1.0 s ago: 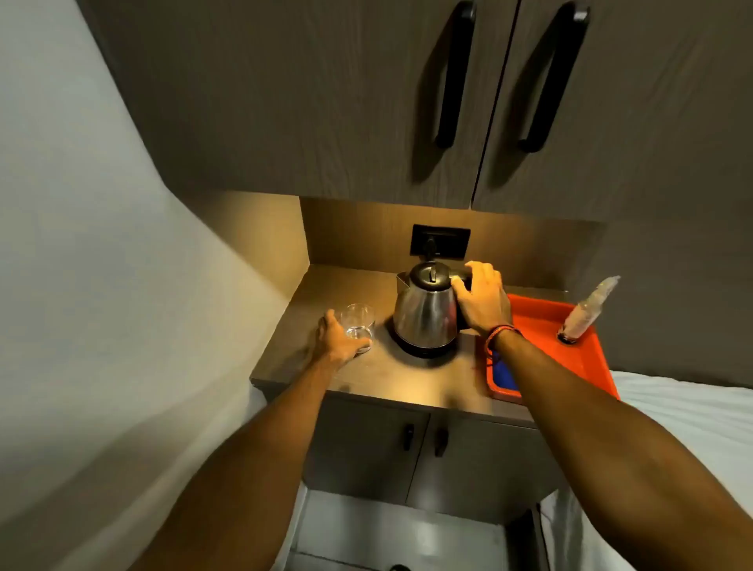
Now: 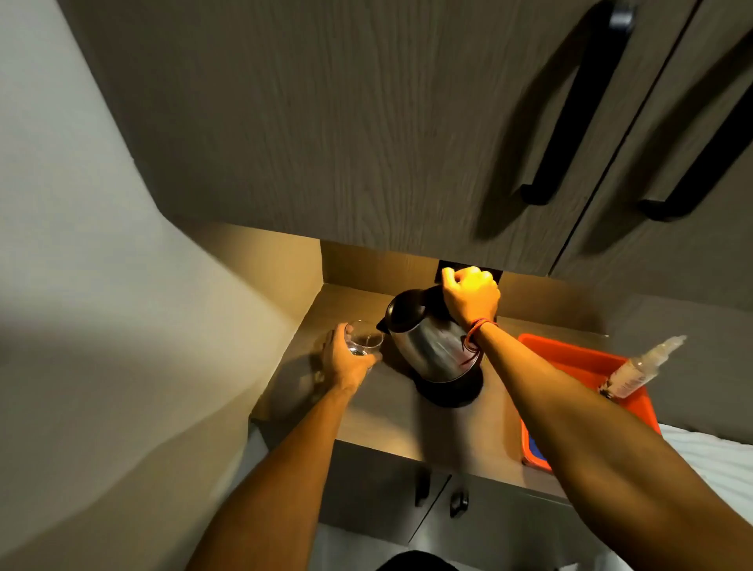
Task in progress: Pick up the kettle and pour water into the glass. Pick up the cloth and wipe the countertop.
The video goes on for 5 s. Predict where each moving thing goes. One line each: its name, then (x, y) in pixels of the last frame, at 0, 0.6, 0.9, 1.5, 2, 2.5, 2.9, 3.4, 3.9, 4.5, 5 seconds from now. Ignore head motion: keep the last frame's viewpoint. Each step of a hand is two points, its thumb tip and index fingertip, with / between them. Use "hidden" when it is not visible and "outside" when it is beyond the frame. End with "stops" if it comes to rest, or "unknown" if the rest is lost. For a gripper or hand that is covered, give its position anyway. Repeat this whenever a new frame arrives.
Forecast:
stainless steel electric kettle: (432, 337) (386, 331) (378, 333) (400, 333) (457, 347) (465, 347) (463, 355) stops
clear drinking glass: (364, 340) (335, 352) (330, 355) (340, 347) (366, 340) (377, 343) (387, 345) stops
folded blue cloth: (535, 447) (535, 447) (535, 447) (535, 447) (535, 447) (535, 447) (535, 447) (535, 447) (560, 434) (401, 408) (382, 410)
left hand: (382, 357)/(355, 332) (346, 368)/(328, 340) (340, 374)/(322, 344) (353, 365)/(335, 336) (383, 358)/(358, 326) (393, 359)/(371, 329) (406, 363)/(380, 330) (496, 343)/(485, 308) (530, 425)/(525, 397) (387, 406)/(381, 421) (369, 370)/(349, 349)
right hand: (451, 270)/(455, 297) (367, 279)/(385, 295) (352, 285)/(371, 301) (401, 267)/(413, 291) (513, 303)/(510, 321) (526, 311)/(523, 327) (525, 321)/(532, 337) (571, 395)/(583, 404) (569, 428)/(566, 427) (411, 406)/(428, 398) (362, 425)/(385, 394)

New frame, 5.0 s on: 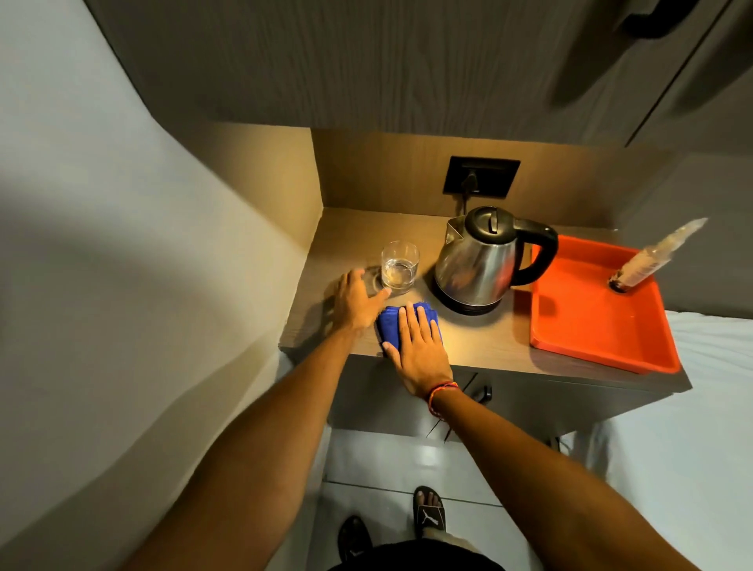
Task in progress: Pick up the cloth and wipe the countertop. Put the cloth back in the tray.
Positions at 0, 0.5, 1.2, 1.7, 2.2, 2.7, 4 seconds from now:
clear drinking glass: (399, 266) (402, 264) (305, 279) (313, 256) (374, 267) (392, 268) (406, 274)
folded blue cloth: (405, 326) (406, 323) (388, 264) (366, 303) (421, 324) (425, 327) (582, 329)
left hand: (388, 289)/(364, 272) (416, 274)/(389, 244) (332, 284)/(289, 259) (336, 267)/(295, 240) (393, 278)/(360, 250) (411, 283)/(368, 247) (555, 327)/(541, 304)
right hand: (388, 342)/(405, 311) (389, 339)/(400, 311) (369, 271)/(379, 251) (357, 322)/(356, 294) (414, 335)/(418, 307) (427, 331)/(452, 326) (594, 333)/(599, 317)

